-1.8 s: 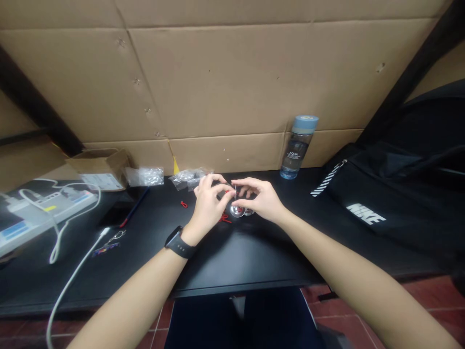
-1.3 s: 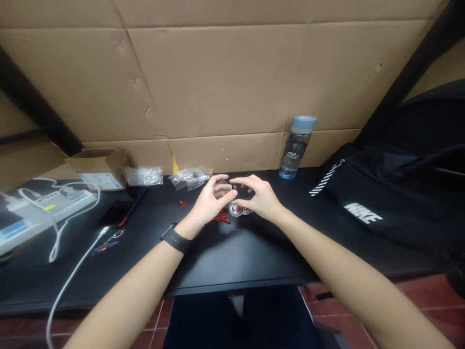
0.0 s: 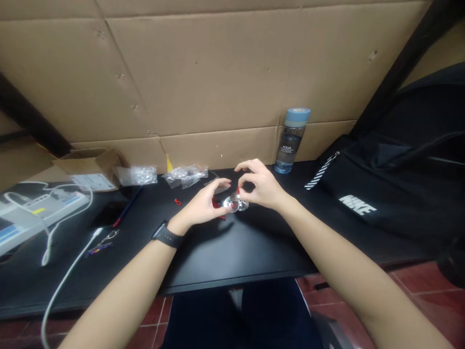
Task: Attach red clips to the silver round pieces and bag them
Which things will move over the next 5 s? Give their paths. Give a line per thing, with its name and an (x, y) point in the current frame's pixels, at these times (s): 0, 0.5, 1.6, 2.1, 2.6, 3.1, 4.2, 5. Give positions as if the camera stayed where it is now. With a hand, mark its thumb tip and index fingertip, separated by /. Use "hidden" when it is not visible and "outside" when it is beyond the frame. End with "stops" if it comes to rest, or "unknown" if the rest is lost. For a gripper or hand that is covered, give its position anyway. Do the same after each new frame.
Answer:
silver round piece: (230, 203) (231, 204) (228, 202) (227, 199) (239, 182) (239, 186) (238, 187) (258, 226)
red clip: (238, 192) (235, 198) (227, 196) (229, 195) hidden hidden hidden (259, 220)
small clear plastic bag: hidden (216, 181) (216, 181) (216, 181) (219, 184) (213, 186) (215, 185) (231, 241)
left hand: (233, 208)/(233, 184) (230, 205)/(233, 196) (229, 194)/(224, 183) (227, 193)/(220, 180) (222, 193)/(224, 184) (222, 194)/(224, 194) (216, 192)/(217, 179) (236, 230)/(243, 225)
right hand: (241, 189)/(241, 191) (239, 196)/(240, 198) (229, 194)/(228, 195) (229, 207)/(224, 195) (242, 189)/(231, 178) (236, 192)/(229, 183) (234, 194)/(227, 184) (264, 239)/(253, 229)

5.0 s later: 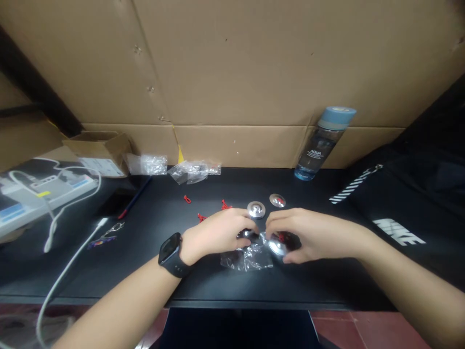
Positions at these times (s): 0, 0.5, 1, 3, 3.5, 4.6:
silver round piece: (279, 244) (275, 246) (267, 243) (239, 239) (240, 242) (246, 244)
red clip: (281, 238) (275, 246) (268, 245) (239, 243) (239, 245) (242, 248)
small clear plastic bag: (246, 257) (247, 252) (245, 256) (247, 251) (241, 243) (247, 242)
left hand: (250, 242)/(259, 237) (253, 241)/(262, 239) (252, 239)/(249, 241) unknown
right hand: (285, 261)/(273, 247) (278, 274)/(271, 254) (274, 270)/(261, 246) (275, 256)/(258, 248) (259, 247)/(259, 251) (270, 241)/(252, 231)

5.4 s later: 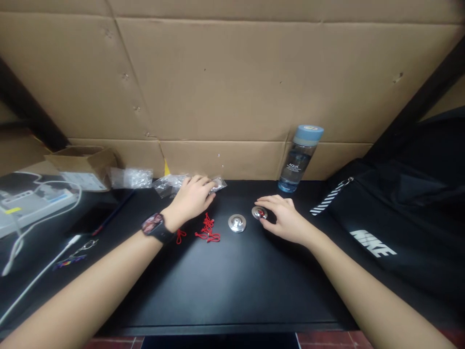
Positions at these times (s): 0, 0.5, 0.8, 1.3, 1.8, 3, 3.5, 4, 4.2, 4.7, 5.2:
silver round piece: (259, 212) (258, 213) (258, 231) (259, 244) stops
silver round piece: (237, 223) (237, 223) (237, 223) (237, 224) (245, 219) (238, 233) (239, 233) (237, 232) stops
left hand: (213, 194)/(216, 190) (199, 210)/(203, 211) (208, 219)/(215, 221) (214, 221)/(213, 222) (211, 210)/(211, 213) (236, 232)/(229, 235) (234, 229)/(235, 232) (231, 229)/(234, 234) (230, 232)/(232, 237) (232, 232)/(233, 239) (233, 232)/(232, 242)
right hand: (262, 218)/(255, 207) (262, 209)/(261, 213) (258, 228)/(261, 229) (238, 232)/(230, 223) (250, 228)/(240, 212) (239, 246)/(238, 214) (239, 246)/(239, 214) (237, 246)/(240, 215) (235, 249)/(239, 219) stops

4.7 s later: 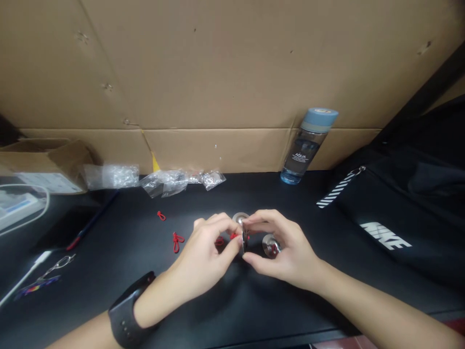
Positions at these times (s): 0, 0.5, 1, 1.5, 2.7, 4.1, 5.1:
silver round piece: (243, 239) (243, 239) (244, 238) (242, 234) (238, 240) (247, 236) (246, 227)
red clip: (235, 237) (234, 235) (237, 238) (235, 236) (247, 238) (241, 226) hidden
left hand: (239, 237)/(241, 245) (241, 236)/(240, 247) (238, 237)/(243, 242) (248, 237)/(246, 219) (243, 238)/(246, 238) (248, 230)/(243, 236) (249, 229)/(246, 219)
right hand: (247, 259)/(248, 223) (245, 260)/(246, 225) (245, 259)/(249, 225) (248, 251)/(248, 226) (260, 237)/(256, 236) (255, 241)/(253, 241) (252, 242)/(242, 222)

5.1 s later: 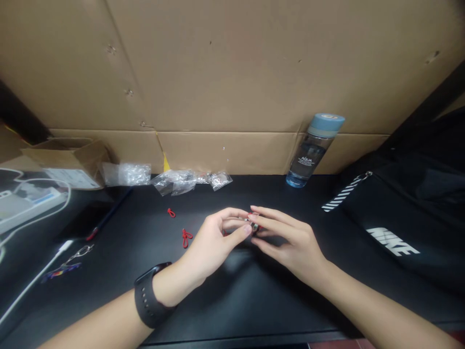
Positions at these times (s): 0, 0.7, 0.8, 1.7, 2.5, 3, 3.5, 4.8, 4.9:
silver round piece: (253, 226) (268, 217) (270, 215) (272, 215) (264, 273) (262, 281) hidden (274, 263) (272, 265)
red clip: hidden (273, 218) (275, 217) (278, 218) (273, 269) (273, 277) hidden (273, 262) (272, 265)
small clear plastic bag: hidden (182, 173) (185, 167) (245, 237) (232, 242) (239, 251) hidden (248, 261) (248, 262)
small clear plastic bag: hidden (173, 174) (179, 169) (223, 216) (214, 230) (214, 220) (177, 196) (168, 193) (168, 193)
left hand: (256, 228)/(253, 218) (191, 195)/(194, 185) (193, 190)/(197, 178) (234, 249)/(258, 255) (216, 219)/(221, 189) (211, 204)/(216, 184) (170, 176)/(167, 165) (239, 270)/(252, 260) (242, 277)/(252, 261)
right hand: (258, 240)/(250, 220) (270, 228)/(264, 204) (271, 227)/(266, 203) (273, 228)/(266, 204) (280, 284)/(254, 278) (277, 297)/(252, 286) unknown

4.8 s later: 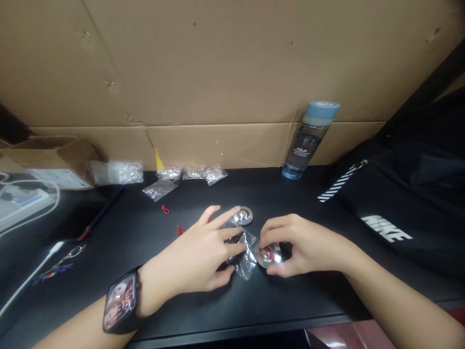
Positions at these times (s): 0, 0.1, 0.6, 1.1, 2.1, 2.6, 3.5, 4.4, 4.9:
silver round piece: (269, 255) (267, 256) (261, 258) (255, 257) (239, 254) (238, 256) (238, 255) (238, 256) (233, 251)
red clip: (268, 254) (267, 256) (261, 258) (251, 257) (238, 255) stops
small clear plastic bag: (243, 254) (243, 255) (245, 258) (244, 260) (237, 257) (236, 259) (235, 256) (237, 258) (233, 255)
left hand: (234, 263)/(247, 253) (237, 270)/(247, 254) (242, 278)/(247, 254) (242, 278)/(243, 251) (239, 280)/(241, 252) (238, 283)/(240, 254) (234, 280)/(250, 218) (233, 279)/(253, 218) (235, 281)/(256, 221)
right hand: (270, 273)/(262, 257) (268, 276)/(261, 256) (260, 278)/(255, 258) (255, 280)/(252, 253) (249, 266)/(242, 241) (255, 250)/(244, 248) (250, 245)/(241, 246) (259, 259)/(250, 257) (245, 259)/(248, 253)

